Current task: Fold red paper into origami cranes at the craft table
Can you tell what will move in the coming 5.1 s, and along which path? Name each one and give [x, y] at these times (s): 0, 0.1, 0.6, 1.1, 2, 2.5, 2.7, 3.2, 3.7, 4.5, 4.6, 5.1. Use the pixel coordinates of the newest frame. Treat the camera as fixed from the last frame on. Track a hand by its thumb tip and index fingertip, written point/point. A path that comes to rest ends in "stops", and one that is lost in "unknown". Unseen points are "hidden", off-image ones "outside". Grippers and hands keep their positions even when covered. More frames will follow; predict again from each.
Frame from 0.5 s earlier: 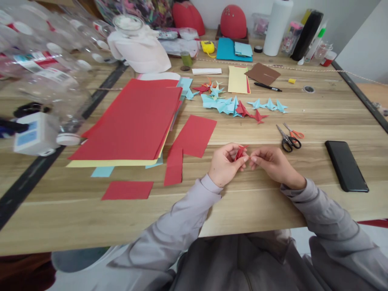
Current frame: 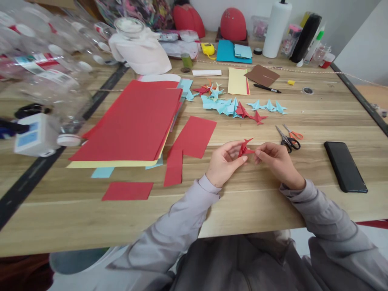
red origami crane: [244, 149] [245, 148] [247, 146] [235, 144] [237, 143] [236, 142] [233, 141] [230, 136] stops
black-handled scissors: [287, 141] [287, 141] [287, 141] [287, 141] [275, 141] [266, 146] [259, 143] [249, 158] [245, 162] stops
left hand: [250, 157]/[245, 141] [249, 157]/[244, 136] [246, 156]/[252, 150] [242, 148]/[236, 145] [241, 147]/[238, 142] [237, 144]/[239, 142] [234, 143]/[237, 140] [227, 144]/[234, 139] stops
right hand: [252, 152]/[256, 156] [254, 150]/[256, 155] [255, 149]/[257, 153] [269, 141]/[268, 139] [279, 146]/[274, 140] [271, 151]/[271, 146] [260, 152]/[263, 137] [260, 164]/[242, 163] [251, 165]/[240, 170] [247, 169]/[239, 171] stops

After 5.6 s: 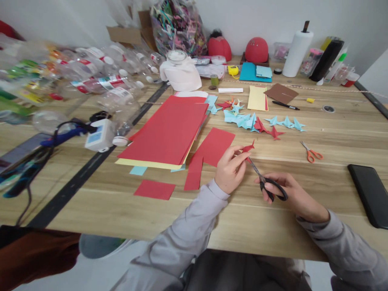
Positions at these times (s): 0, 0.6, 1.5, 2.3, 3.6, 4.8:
black-handled scissors: [264, 180] [265, 179] [265, 180] [265, 180] [264, 180] [272, 177]
left hand: [243, 159]/[252, 155] [242, 158]/[251, 155] [242, 158]/[251, 155] [241, 158]/[250, 155] [240, 157]/[250, 155] [254, 160]/[253, 154]
right hand: [262, 185]/[255, 185] [265, 183]/[256, 186] [265, 183]/[257, 186] [264, 183]/[256, 186] [263, 186]/[255, 185] [277, 175]/[263, 184]

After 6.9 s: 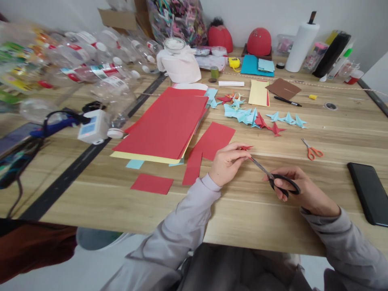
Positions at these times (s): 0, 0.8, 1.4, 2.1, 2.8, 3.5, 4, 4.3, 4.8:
red origami crane: [245, 150] [245, 150] [244, 149] [243, 155] [257, 171] [254, 173] stops
black-handled scissors: [272, 178] [272, 178] [272, 178] [287, 155] stops
left hand: [247, 155]/[253, 158] [247, 155]/[253, 160] [245, 154]/[251, 156] [255, 153]/[252, 153] [271, 174]/[267, 173] [267, 177]/[267, 177] [266, 176]/[265, 179] [268, 176]/[265, 177] [263, 173]/[266, 176]
right hand: [271, 181]/[264, 184] [270, 182]/[263, 184] [269, 183]/[262, 184] [292, 160]/[290, 161] [266, 170]/[266, 172] [265, 175]/[266, 177] [264, 172]/[266, 178] [265, 172]/[266, 178] [267, 173]/[264, 175]

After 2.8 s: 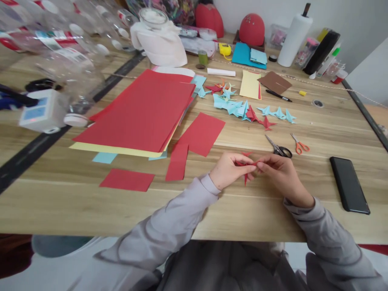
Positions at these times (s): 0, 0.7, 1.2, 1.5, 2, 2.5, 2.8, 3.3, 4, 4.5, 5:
red origami crane: [247, 165] [244, 167] [243, 167] [243, 167] [243, 166] [243, 170] [242, 171] [242, 167] stops
left hand: [260, 168]/[257, 167] [257, 171]/[256, 171] [256, 170]/[254, 173] [258, 170]/[255, 171] [253, 167]/[256, 170] [254, 166]/[255, 169] [255, 165]/[255, 167] [253, 164]/[255, 170] [252, 165]/[255, 169] stops
right hand: [256, 164]/[255, 166] [254, 169]/[256, 171] [253, 166]/[255, 172] [255, 166]/[255, 172] [257, 167]/[254, 169] [256, 172]/[250, 172] [257, 172]/[252, 175] [255, 164]/[256, 171] [256, 164]/[257, 168] [254, 166]/[256, 168] [253, 169]/[255, 168]

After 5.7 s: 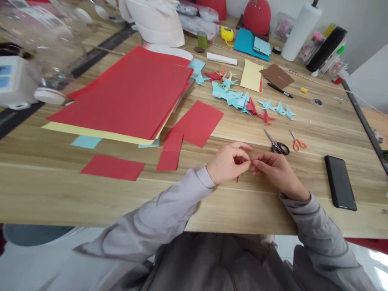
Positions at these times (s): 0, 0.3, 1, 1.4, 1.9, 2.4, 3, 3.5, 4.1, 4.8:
left hand: [250, 162]/[251, 167] [251, 160]/[252, 164] [253, 158]/[255, 161] [252, 158]/[256, 161] [252, 158]/[256, 160] [251, 158]/[254, 162] [250, 160]/[254, 165] [253, 160]/[255, 164] [251, 162]/[250, 166] [250, 161]/[250, 165]
right hand: [251, 162]/[251, 167] [253, 160]/[250, 163] [261, 152]/[257, 157] [255, 157]/[254, 164] [257, 156]/[255, 162] [252, 158]/[253, 165] [254, 156]/[255, 162] [253, 157]/[252, 162] stops

